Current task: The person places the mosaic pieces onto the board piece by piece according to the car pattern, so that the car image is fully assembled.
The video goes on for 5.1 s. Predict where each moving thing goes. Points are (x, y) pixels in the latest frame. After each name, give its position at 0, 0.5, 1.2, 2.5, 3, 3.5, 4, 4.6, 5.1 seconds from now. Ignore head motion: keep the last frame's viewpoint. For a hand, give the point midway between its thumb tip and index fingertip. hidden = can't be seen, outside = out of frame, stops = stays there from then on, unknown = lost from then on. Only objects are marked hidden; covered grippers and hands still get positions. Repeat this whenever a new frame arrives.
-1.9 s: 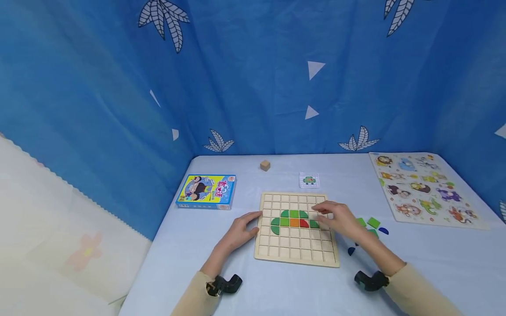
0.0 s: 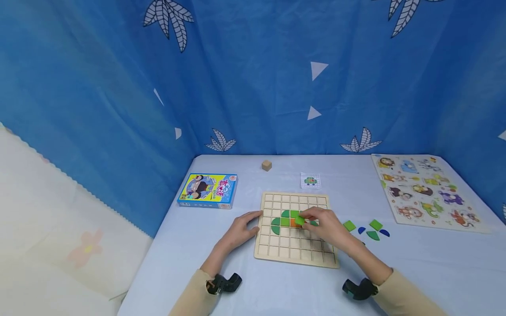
light green square tile: (299, 219) (287, 230) stops
light green square tile: (349, 226) (349, 226) (349, 226) (346, 223) (297, 231) stops
right hand: (301, 222) (288, 232) (284, 233) (347, 224) (297, 233) (293, 235) (293, 235) (361, 215) (381, 225)

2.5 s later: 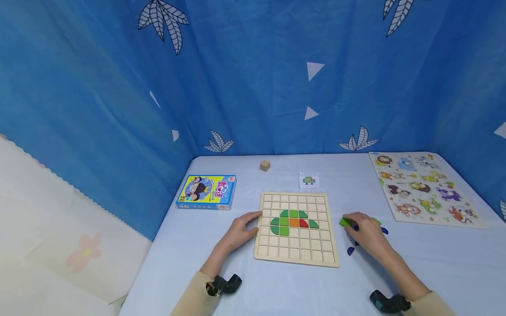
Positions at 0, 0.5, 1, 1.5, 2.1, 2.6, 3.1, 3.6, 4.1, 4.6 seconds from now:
light green square tile: (345, 222) (296, 231) stops
light green square tile: (377, 222) (377, 222) (377, 222) (377, 222) (376, 222) (375, 222) (353, 213) (305, 233) stops
right hand: (346, 223) (296, 233) (292, 235) (292, 235) (359, 214) (379, 224) (354, 216) (305, 236) stops

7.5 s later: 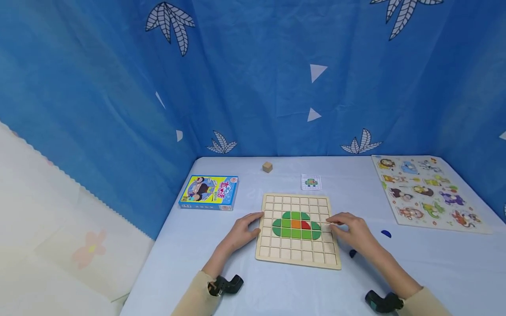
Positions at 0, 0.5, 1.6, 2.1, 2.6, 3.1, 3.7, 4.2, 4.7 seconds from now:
blue semicircle tile: (359, 230) (359, 230) (286, 243) stops
blue semicircle tile: (361, 244) (361, 244) (361, 244) (361, 244) (360, 244) (360, 243) (314, 219) (285, 236) (285, 240)
right hand: (330, 228) (362, 232) (284, 245) (282, 247) (338, 237) (358, 245) (314, 222) (282, 238) (282, 239)

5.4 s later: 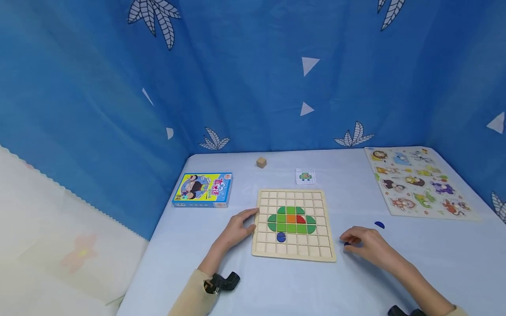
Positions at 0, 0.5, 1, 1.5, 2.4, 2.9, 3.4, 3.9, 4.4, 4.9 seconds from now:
blue semicircle tile: (346, 244) (345, 238) (344, 235) (308, 237) (301, 240) stops
blue semicircle tile: (379, 224) (379, 224) (379, 224) (379, 224) (379, 224) (379, 224) (379, 224) (374, 223) (315, 230) (301, 237)
right hand: (342, 246) (343, 242) (343, 239) (307, 239) (299, 245) (358, 224) (381, 227) (376, 226) (317, 232) (300, 240)

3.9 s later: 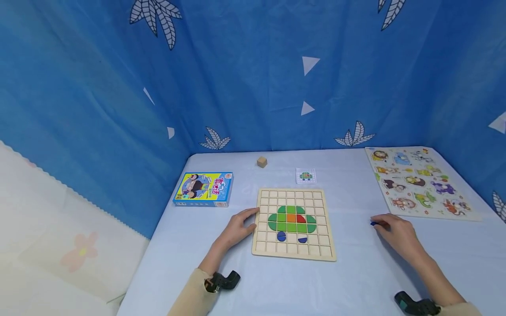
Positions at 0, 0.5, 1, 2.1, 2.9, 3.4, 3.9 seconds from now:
blue semicircle tile: (374, 223) (315, 229) (301, 236) (300, 236) (300, 237) (300, 236) hidden
right hand: (376, 226) (317, 231) (300, 239) (301, 238) (301, 238) (300, 238) (293, 238)

